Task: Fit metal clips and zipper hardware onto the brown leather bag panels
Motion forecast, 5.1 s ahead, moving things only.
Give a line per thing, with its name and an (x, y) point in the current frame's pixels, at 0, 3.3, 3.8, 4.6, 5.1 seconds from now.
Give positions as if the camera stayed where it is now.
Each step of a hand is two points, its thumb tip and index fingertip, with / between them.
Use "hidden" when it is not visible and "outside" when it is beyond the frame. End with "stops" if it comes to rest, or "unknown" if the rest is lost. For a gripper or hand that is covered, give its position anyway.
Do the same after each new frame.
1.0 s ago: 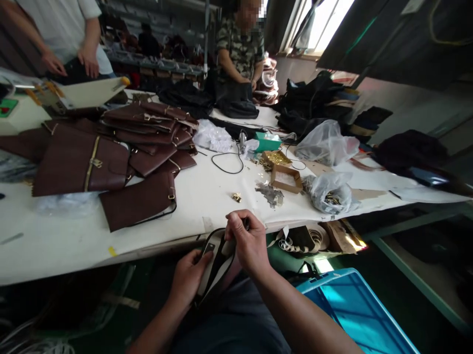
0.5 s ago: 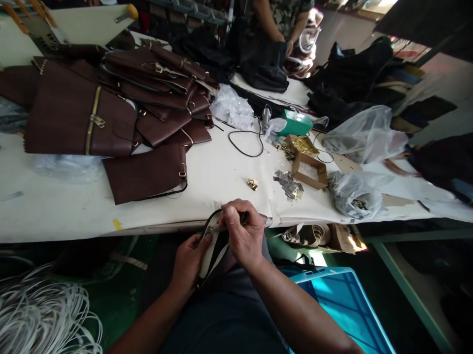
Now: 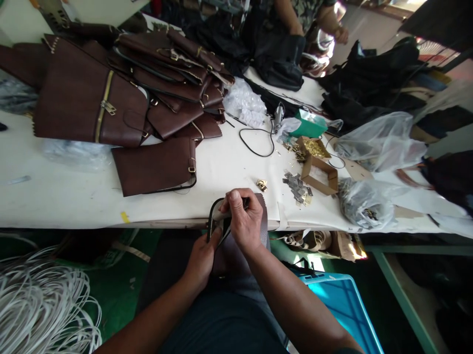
brown leather bag panel: (231, 246) hidden (261, 278) (243, 262) (234, 262)
awl with gray wrapped handle: (245, 204) (221, 177) stops
curly white tape strip: hidden (321, 250) (323, 247) (325, 244) (348, 268)
right hand: (232, 193)/(230, 200) (321, 239)/(317, 245) (314, 239)/(313, 242) (323, 241)/(321, 250) (250, 243)/(255, 244)

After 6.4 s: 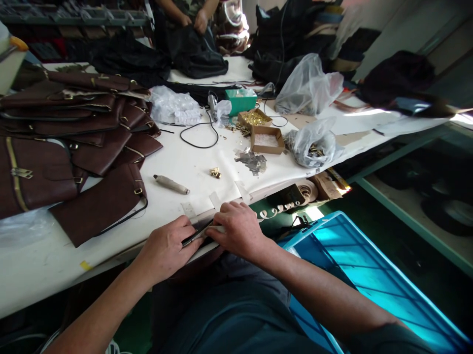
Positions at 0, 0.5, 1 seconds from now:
left hand: (200, 236)/(195, 244) (202, 234)/(201, 225) (210, 233)/(204, 236)

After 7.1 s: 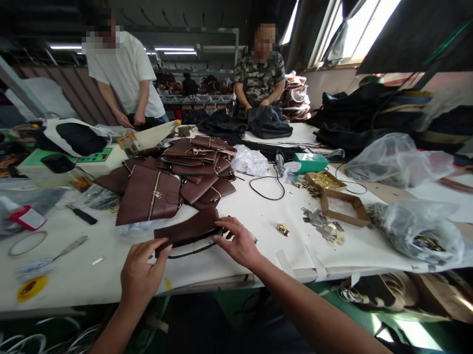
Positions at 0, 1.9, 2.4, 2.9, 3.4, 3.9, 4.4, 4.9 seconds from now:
brown leather bag panel: (188, 231) hidden hidden hidden (223, 245) stops
small gold metal clip: hidden hidden hidden (288, 209) (250, 273) (249, 274) (254, 271) (253, 277)
right hand: (217, 238)/(214, 224) (295, 185)/(297, 181) (292, 180)/(294, 177) (285, 207)/(284, 206) (255, 286)/(251, 270) (259, 293)/(253, 261) (262, 288)/(258, 258) (250, 290)/(252, 276)

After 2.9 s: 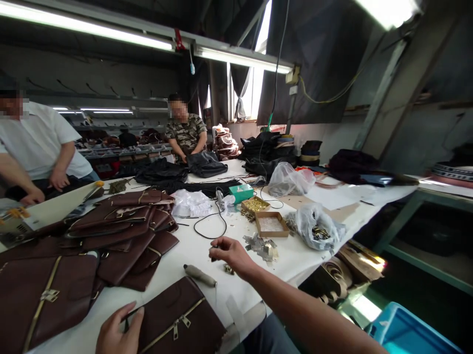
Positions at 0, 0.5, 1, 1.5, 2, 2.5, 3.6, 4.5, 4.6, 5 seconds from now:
brown leather bag panel: hidden (159, 326) (159, 326) (159, 326) (159, 326) (159, 326) (159, 326) (159, 326) (168, 341) (174, 317)
small gold metal clip: (213, 250) outside outside outside outside outside outside (180, 327) (180, 308) (180, 311)
right hand: (208, 250)/(211, 247) outside outside/(169, 343) outside/(178, 333) outside outside outside (176, 332)/(185, 331) (176, 316)/(185, 318) (175, 323)/(183, 321)

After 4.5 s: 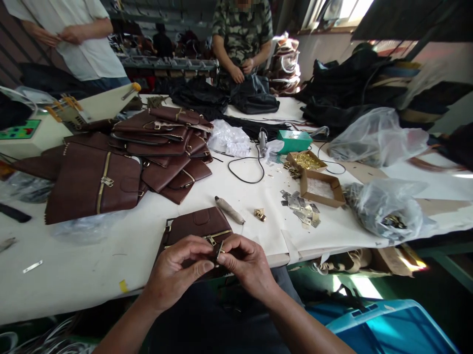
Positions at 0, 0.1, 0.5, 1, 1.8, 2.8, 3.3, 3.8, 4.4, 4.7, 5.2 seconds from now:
brown leather bag panel: (194, 232) (201, 247) (204, 232) (196, 253) (189, 298) (200, 314) (204, 300) (200, 335) (200, 334) (202, 337) (207, 325)
small gold metal clip: (220, 252) (220, 236) (216, 235) (219, 250) (214, 286) (230, 295) (231, 299) (233, 303) (233, 307) (235, 309) (227, 304)
left hand: (210, 256)/(210, 250) (202, 233)/(200, 221) (200, 222)/(198, 215) (197, 255)/(206, 245) (195, 302)/(212, 278) (206, 310)/(217, 267) (211, 307)/(230, 272) (223, 324)/(229, 297) (221, 314)/(221, 307) (223, 319)/(219, 319) (227, 316)/(227, 295)
right hand: (218, 257)/(224, 257) (217, 242)/(223, 245) (212, 243)/(218, 243) (215, 263)/(219, 255) (212, 295)/(219, 296) (227, 309)/(234, 306) (231, 309)/(236, 316) (231, 316)/(239, 311) (231, 323)/(240, 317) (233, 325)/(241, 318) (230, 305)/(237, 312)

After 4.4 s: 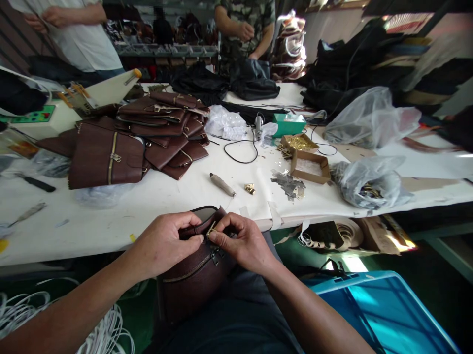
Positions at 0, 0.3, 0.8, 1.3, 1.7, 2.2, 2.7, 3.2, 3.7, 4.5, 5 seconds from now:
brown leather bag panel: (194, 267) (196, 268) (202, 262) (182, 264) (181, 260) (184, 260) (187, 268) (178, 257) (73, 232) (202, 228) (200, 226)
small gold metal clip: (211, 228) (213, 230) (209, 231) (192, 228) (186, 226) (189, 228) (192, 226) (191, 227) hidden hidden hidden
left hand: (204, 236)/(205, 235) (205, 238)/(203, 240) (208, 238)/(211, 230) (189, 231)/(188, 226) (179, 236)/(181, 225) (182, 236)/(183, 225) (184, 238)/(185, 226) (179, 239)/(192, 229) (123, 269)/(127, 226) (204, 273)/(219, 243) (218, 264)/(225, 234)
right hand: (208, 234)/(217, 237) (210, 236)/(219, 238) (211, 231)/(217, 237) (196, 238)/(200, 231) (185, 232)/(193, 230) (189, 232)/(200, 239) (193, 231)/(198, 244) (188, 228)/(196, 240) (116, 242)/(126, 227) (228, 240)/(228, 235) (229, 234)/(233, 234)

